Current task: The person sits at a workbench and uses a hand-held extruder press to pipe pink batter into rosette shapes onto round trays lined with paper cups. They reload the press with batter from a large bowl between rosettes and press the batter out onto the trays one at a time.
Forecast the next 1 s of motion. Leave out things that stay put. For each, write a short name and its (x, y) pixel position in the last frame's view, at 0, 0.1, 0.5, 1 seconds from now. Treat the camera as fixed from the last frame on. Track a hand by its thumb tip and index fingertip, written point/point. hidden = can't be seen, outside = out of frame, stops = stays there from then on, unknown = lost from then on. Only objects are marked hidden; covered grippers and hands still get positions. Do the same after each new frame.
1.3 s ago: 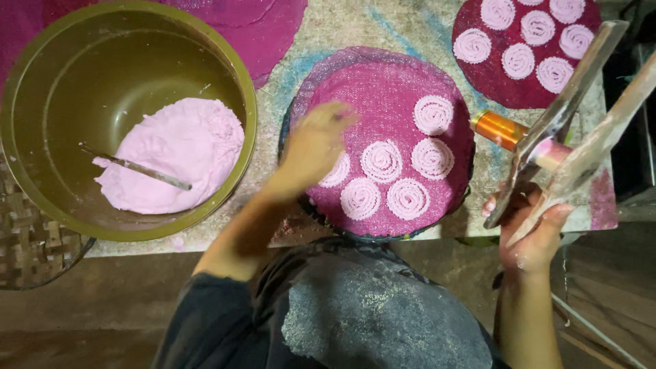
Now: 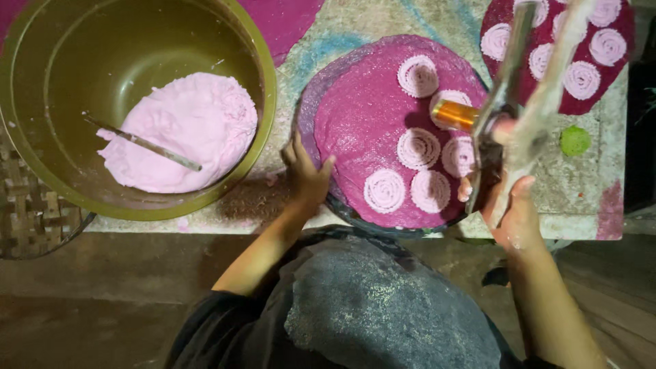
hand-held extruder press: (509, 131) (479, 131) (406, 163) (390, 136)
left hand: (333, 157)/(295, 128) (337, 156)/(302, 118) (304, 62)/(354, 73) (292, 59)/(319, 80)
right hand: (535, 182)/(478, 155) (516, 176)/(460, 159) (451, 175)/(430, 200) (425, 152)/(429, 174)

